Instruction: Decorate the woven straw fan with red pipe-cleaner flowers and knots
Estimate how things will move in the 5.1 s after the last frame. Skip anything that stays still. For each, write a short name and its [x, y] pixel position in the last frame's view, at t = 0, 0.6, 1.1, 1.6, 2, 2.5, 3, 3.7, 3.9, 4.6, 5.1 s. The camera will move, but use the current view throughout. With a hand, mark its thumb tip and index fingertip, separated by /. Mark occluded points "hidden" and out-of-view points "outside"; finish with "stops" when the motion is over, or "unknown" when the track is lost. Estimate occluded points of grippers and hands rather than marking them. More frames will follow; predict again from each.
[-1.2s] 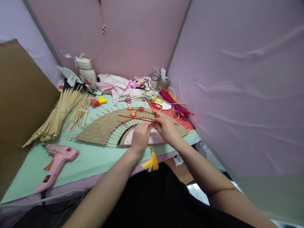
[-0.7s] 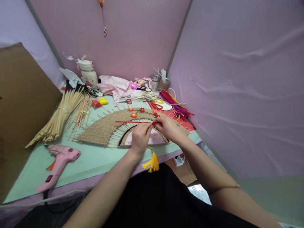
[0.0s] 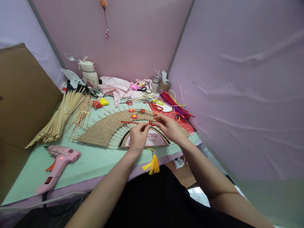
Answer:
red pipe cleaner with looped petals: [151, 124] [153, 123] [157, 130] [149, 128] [146, 129] [145, 129] [144, 128] [147, 134] [146, 140] [150, 131] [151, 129]
left hand: [150, 125]/[151, 124] [152, 125]/[154, 125] [160, 133]/[159, 137] [151, 131]/[151, 134] [148, 132]/[149, 134] [148, 131]/[148, 134] [147, 128]/[145, 130] [146, 134]/[144, 134] [147, 142]/[146, 145] [152, 132]/[150, 133] [154, 132]/[153, 132]
right hand: [155, 123]/[153, 121] [157, 125]/[155, 125] [162, 132]/[160, 133] [155, 129]/[153, 124] [149, 129]/[150, 131] [149, 129]/[149, 132] [148, 131]/[146, 132] [146, 137]/[149, 139] [147, 141]/[150, 143] [158, 129]/[155, 131] [156, 128]/[153, 126]

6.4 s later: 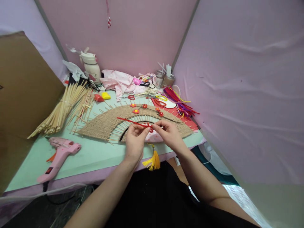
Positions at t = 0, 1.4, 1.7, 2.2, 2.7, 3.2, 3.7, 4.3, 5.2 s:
red pipe cleaner with looped petals: [150, 127] [153, 134] [152, 131] [150, 130] [150, 128] [150, 130] [154, 134] [154, 132] [163, 141]
left hand: [151, 128]/[144, 127] [155, 135]/[148, 131] [151, 131]/[142, 127] [152, 131]/[141, 127] [152, 131]/[147, 125] [153, 132]/[153, 132] [158, 135]/[157, 137] [156, 134]/[154, 138] [164, 142]/[160, 146]
right hand: [153, 125]/[153, 129] [157, 133]/[161, 136] [155, 129]/[157, 133] [153, 131]/[154, 133] [154, 129]/[156, 132] [158, 128]/[154, 128] [156, 134]/[157, 133] [159, 135]/[156, 134] [167, 144]/[167, 145]

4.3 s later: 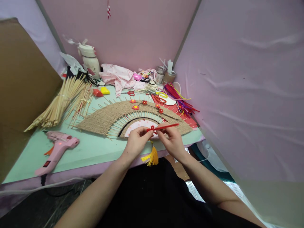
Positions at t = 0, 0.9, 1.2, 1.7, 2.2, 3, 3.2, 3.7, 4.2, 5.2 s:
red pipe cleaner with looped petals: [152, 129] [161, 137] [162, 139] [158, 133] [157, 133] [157, 135] stops
left hand: [155, 131]/[153, 134] [163, 138]/[159, 142] [163, 141]/[159, 144] [159, 135]/[159, 137] [158, 134]/[158, 136] [159, 138]/[159, 136] [160, 135]/[159, 136] [161, 136]/[160, 137] [160, 137]/[160, 137] [158, 136]/[158, 139]
right hand: [158, 131]/[155, 130] [166, 141]/[166, 142] [167, 142]/[166, 144] [163, 136]/[162, 137] [164, 135]/[162, 132] [159, 136]/[159, 137] [165, 134]/[161, 129] [164, 138]/[161, 139] [162, 135]/[162, 136] [160, 136]/[162, 139]

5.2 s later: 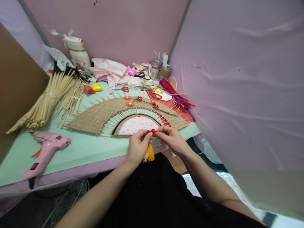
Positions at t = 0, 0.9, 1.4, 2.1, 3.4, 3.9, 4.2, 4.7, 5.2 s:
left hand: [153, 133]/[153, 135] [156, 134]/[154, 139] [153, 132]/[153, 134] [155, 132]/[154, 136] [154, 131]/[153, 132] [149, 127]/[154, 132] [156, 134]/[154, 135] [154, 129]/[152, 131] [156, 133]/[156, 136]
right hand: [154, 132]/[157, 135] [162, 137]/[157, 134] [154, 131]/[155, 132] [157, 131]/[158, 135] [155, 128]/[156, 132] [155, 128]/[156, 133] [156, 128]/[155, 132] [157, 137]/[154, 134] [157, 133]/[157, 136]

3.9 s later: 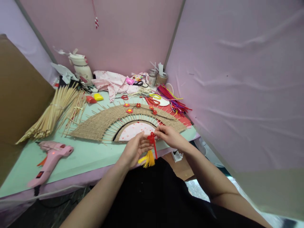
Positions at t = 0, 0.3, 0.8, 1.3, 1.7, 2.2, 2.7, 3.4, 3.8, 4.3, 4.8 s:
red pipe cleaner with looped petals: [152, 137] [152, 140] [149, 135] [151, 138] [151, 138] [150, 137] [152, 137] [152, 137] [152, 137] [155, 140] [157, 147]
left hand: [147, 132]/[153, 137] [155, 138]/[153, 140] [152, 134]/[150, 136] [155, 138]/[155, 141] [154, 138]/[154, 139] [154, 138]/[153, 138] [155, 138]/[156, 138] [155, 138]/[155, 139] [155, 139]/[155, 139] [158, 140]/[157, 143] [159, 148]/[157, 151]
right hand: [154, 133]/[155, 137] [154, 133]/[154, 137] [155, 141]/[153, 139] [155, 138]/[155, 140] [155, 139]/[153, 141] [155, 139]/[153, 139] [156, 136]/[156, 139] [157, 138]/[156, 140] [156, 139]/[157, 137] [158, 138]/[157, 140] [161, 146]/[157, 148]

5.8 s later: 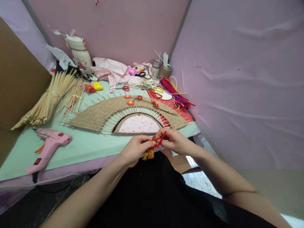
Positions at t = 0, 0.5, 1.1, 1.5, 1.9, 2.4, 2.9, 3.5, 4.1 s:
red pipe cleaner with looped petals: [156, 141] [150, 131] [149, 131] [151, 134] [154, 134] [154, 137] [156, 139] [158, 143] [160, 144]
left hand: [158, 141]/[158, 145] [152, 131]/[152, 133] [151, 131]/[151, 133] [154, 133]/[154, 134] [157, 139]/[159, 134] [158, 133]/[158, 134] [159, 137]/[159, 136] [162, 143]/[162, 145] [164, 143]/[163, 144]
right hand: [160, 141]/[157, 142] [156, 134]/[156, 131] [155, 133]/[152, 133] [157, 136]/[151, 134] [161, 135]/[154, 133] [160, 136]/[155, 135] [161, 140]/[158, 140] [163, 138]/[162, 141] [162, 139]/[162, 142]

